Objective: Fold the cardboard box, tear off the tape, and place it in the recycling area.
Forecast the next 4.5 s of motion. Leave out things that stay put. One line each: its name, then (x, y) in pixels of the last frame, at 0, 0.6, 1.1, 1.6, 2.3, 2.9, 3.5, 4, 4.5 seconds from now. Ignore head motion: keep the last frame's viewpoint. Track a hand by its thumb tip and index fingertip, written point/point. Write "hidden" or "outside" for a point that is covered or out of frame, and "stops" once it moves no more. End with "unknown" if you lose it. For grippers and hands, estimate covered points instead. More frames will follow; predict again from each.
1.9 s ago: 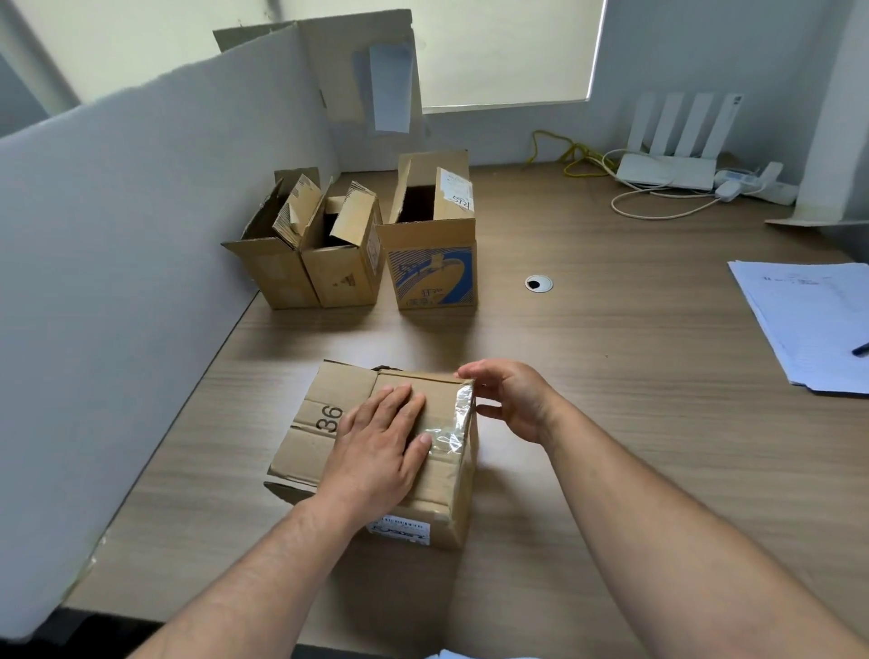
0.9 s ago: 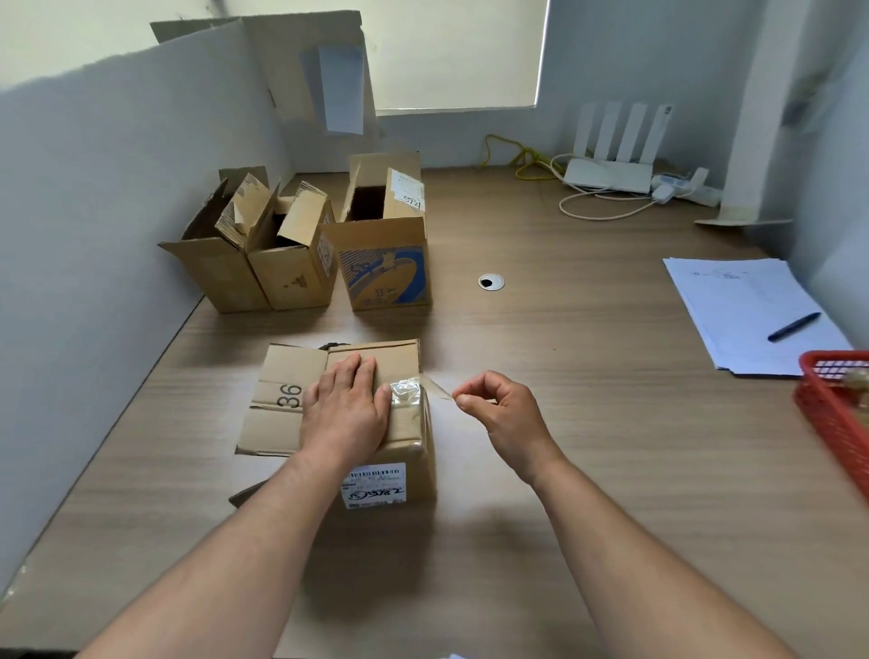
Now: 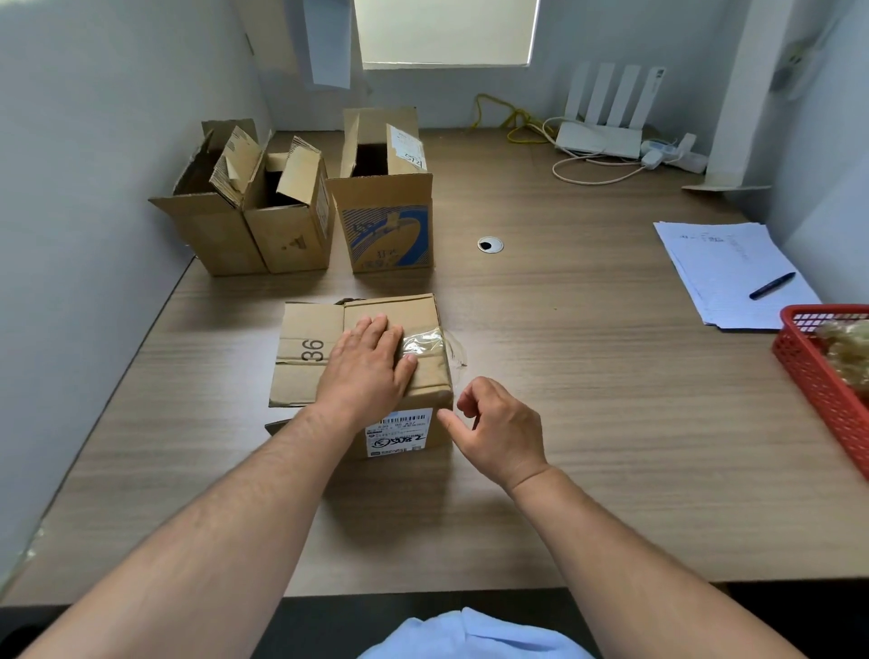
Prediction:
clear yellowish packing tape: (433, 345) (433, 347) (431, 345) (434, 353) (437, 347) (407, 355) (404, 355) (433, 350) (434, 352)
left hand: (413, 348)/(397, 315) (415, 352)/(399, 317) (413, 353)/(396, 317) (417, 373)/(390, 321) (431, 386)/(376, 315) stops
right hand: (441, 410)/(465, 408) (468, 385)/(475, 395) (456, 360)/(465, 334) (472, 331)/(464, 311) (463, 304)/(465, 300) (416, 340)/(412, 328) (390, 346)/(387, 346) (434, 317)/(444, 334) (429, 346)/(420, 307)

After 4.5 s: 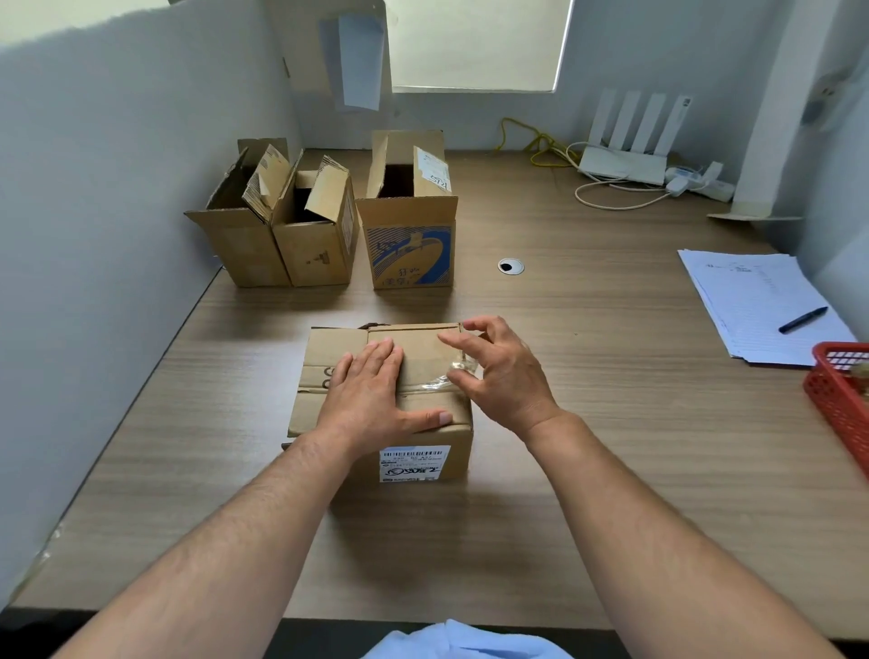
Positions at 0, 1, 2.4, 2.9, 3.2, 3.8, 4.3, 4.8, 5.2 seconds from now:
brown cardboard box marked 36 with white label: (383, 402) (381, 404) (382, 403) (382, 403) (382, 401) (383, 402) (408, 391) (430, 404) (434, 400)
clear yellowish packing tape: (454, 375) (436, 374) (448, 379) (466, 376) (477, 375) (475, 383) (445, 321) (419, 342) (440, 353)
left hand: (448, 409)/(398, 338) (447, 409)/(397, 337) (448, 411)/(398, 337) (447, 409)/(397, 338) (447, 410)/(397, 338) (444, 412)/(393, 339) (399, 385)/(367, 333) (407, 389)/(365, 342) (407, 386)/(388, 334)
right hand: (449, 368)/(441, 329) (414, 374)/(408, 350) (449, 378)/(447, 360) (454, 362)/(459, 365) (483, 361)/(478, 367) (480, 368)/(481, 376) (457, 302)/(448, 309) (430, 325)/(431, 320) (469, 334)/(456, 333)

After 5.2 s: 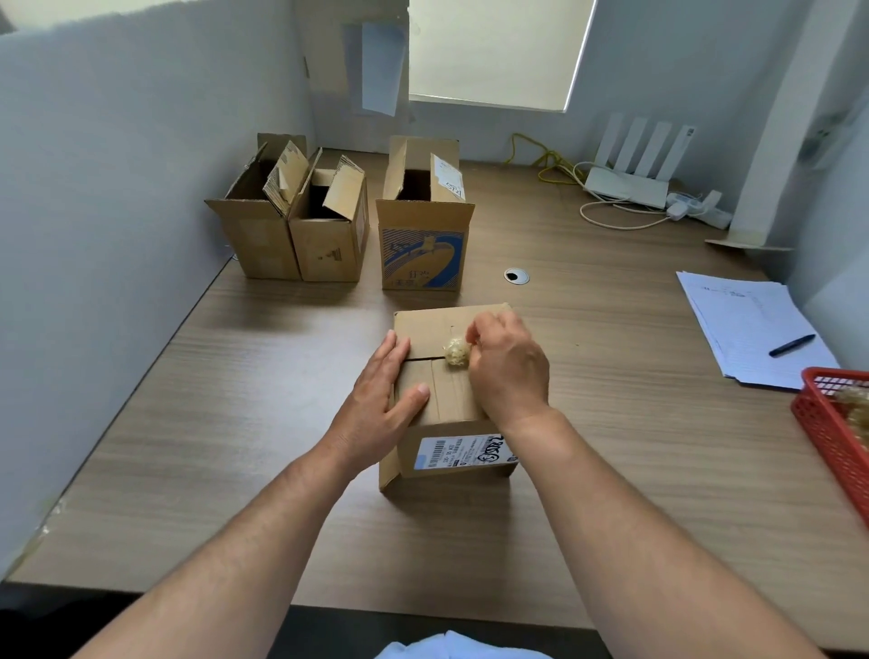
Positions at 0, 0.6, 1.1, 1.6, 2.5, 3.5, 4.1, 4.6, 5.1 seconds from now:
brown cardboard box marked 36 with white label: (448, 397) (452, 393) (468, 392) (474, 390) (459, 407) (441, 414) (445, 423) (440, 447) (441, 444)
clear yellowish packing tape: (456, 352) (463, 343) (484, 341) (527, 349) (513, 375) (502, 394) (513, 414) (513, 414) (508, 467)
left hand: (423, 382)/(406, 330) (434, 390)/(404, 330) (506, 412)/(457, 310) (512, 420)/(471, 316) (518, 428)/(475, 340) (477, 423)/(453, 360) (479, 424)/(453, 386) (464, 480)/(448, 420) (469, 471)/(447, 410)
right hand: (485, 335)/(472, 333) (472, 327)/(474, 331) (468, 333)/(495, 328) (540, 320)/(539, 322) (532, 371)/(525, 379) (506, 383)/(508, 394) (536, 357)/(530, 364) (510, 375)/(492, 379) (511, 385)/(492, 372)

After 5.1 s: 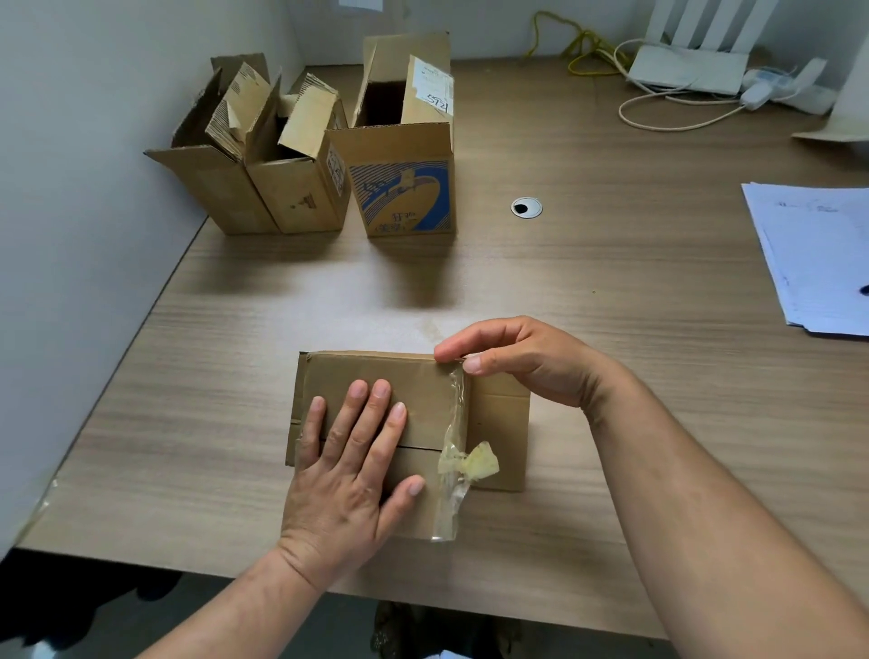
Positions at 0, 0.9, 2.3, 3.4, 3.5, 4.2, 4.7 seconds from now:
brown cardboard box marked 36 with white label: (387, 438) (394, 442) (388, 425) (377, 400) stops
clear yellowish packing tape: (467, 463) (465, 481) (452, 368) (431, 304) (425, 310) (423, 297) (427, 298)
left hand: (420, 468)/(397, 397) (439, 561)/(401, 407) (448, 475)/(387, 344) (406, 369)/(405, 307) (406, 366)/(404, 305) (407, 356)/(405, 298) (409, 364)/(405, 302)
right hand: (467, 369)/(439, 357) (473, 375)/(453, 362) (489, 317)/(492, 339) (432, 346)/(453, 341) (423, 333)/(448, 338) (430, 331)/(436, 330) (423, 310)/(439, 316)

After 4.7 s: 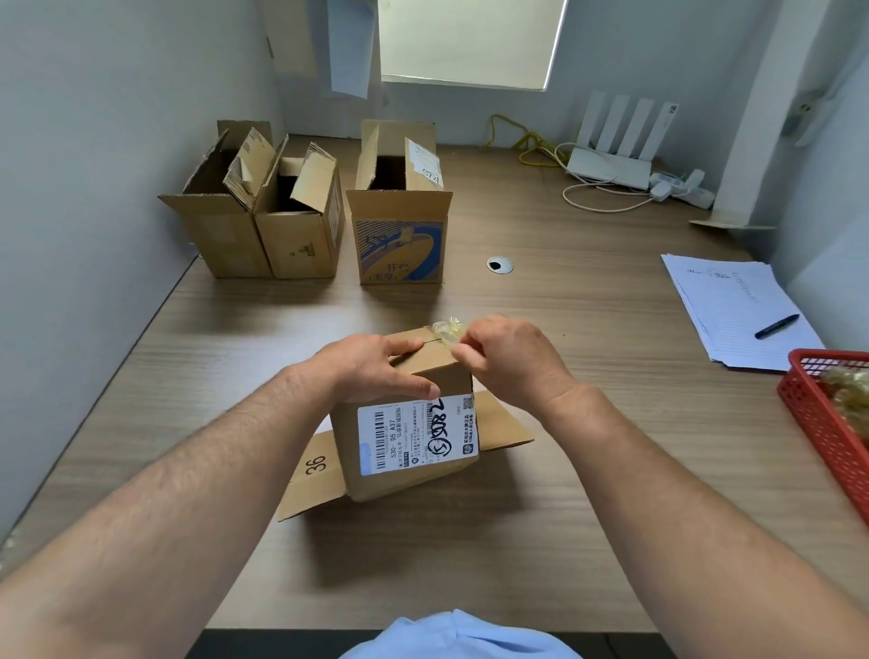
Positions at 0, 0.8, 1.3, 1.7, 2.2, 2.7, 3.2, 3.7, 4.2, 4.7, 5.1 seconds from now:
clear yellowish packing tape: (449, 330) (450, 322) (447, 323) (444, 320) (444, 317) (442, 317) (452, 334) (445, 377) (451, 368) (461, 371) (454, 365)
left hand: (439, 387)/(423, 336) (430, 368)/(422, 335) (430, 363)/(424, 333) (430, 358)/(424, 331) (429, 353)/(423, 327) (432, 359)/(427, 326) (441, 392)/(431, 337) (429, 480)/(435, 422) (442, 405)/(420, 380) (440, 410)/(425, 374) (441, 406)/(425, 372)
right hand: (454, 338)/(463, 345) (477, 373)/(473, 374) (464, 342)/(481, 353) (470, 342)/(477, 343) (461, 332)/(480, 340) (468, 327)/(472, 322) (462, 350)/(463, 352) (473, 358)/(481, 351) (457, 380)/(461, 380) (473, 357)/(477, 378) (459, 365)/(467, 369)

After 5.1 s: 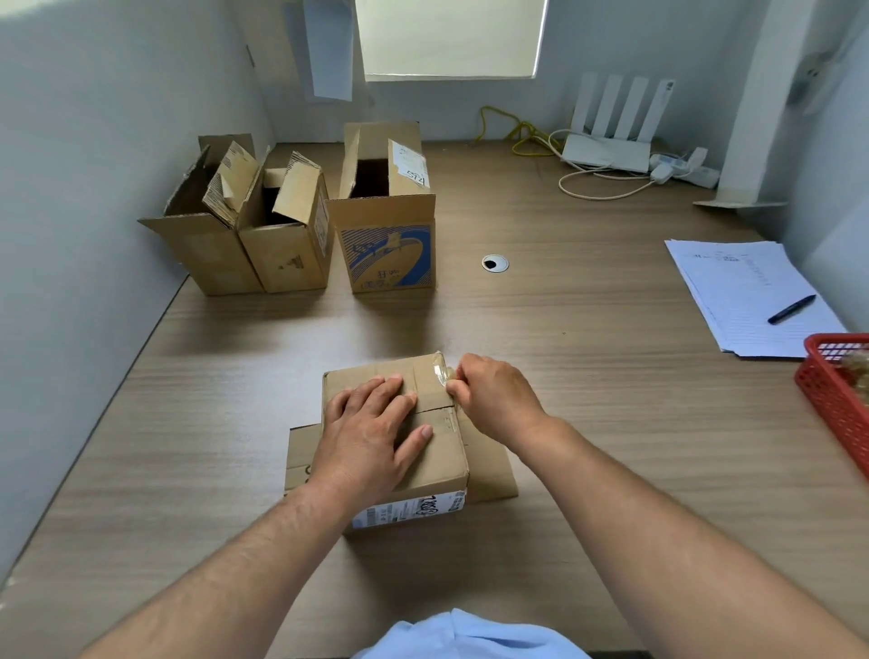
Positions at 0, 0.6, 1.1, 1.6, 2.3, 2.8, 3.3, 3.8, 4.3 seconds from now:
brown cardboard box marked 36 with white label: (398, 442) (397, 454) (421, 475) (659, 469) (776, 448) (771, 447) (761, 447) (714, 469) (703, 448)
clear yellowish packing tape: (445, 375) (439, 361) (532, 353) (747, 351) outside outside hidden hidden hidden
left hand: (428, 424)/(415, 385) (439, 446)/(426, 396) (456, 513)/(447, 414) (732, 499)/(650, 399) (855, 472)/(745, 386) (852, 473)/(746, 386) (818, 458)/(714, 352) (741, 501)/(636, 389) (651, 395)/(665, 415)
right hand: (449, 376)/(458, 379) (445, 358)/(448, 360) (547, 357)/(539, 370) (769, 357)/(777, 350) outside outside (808, 402)/(778, 363) (719, 397)/(707, 361) (723, 350)/(723, 364)

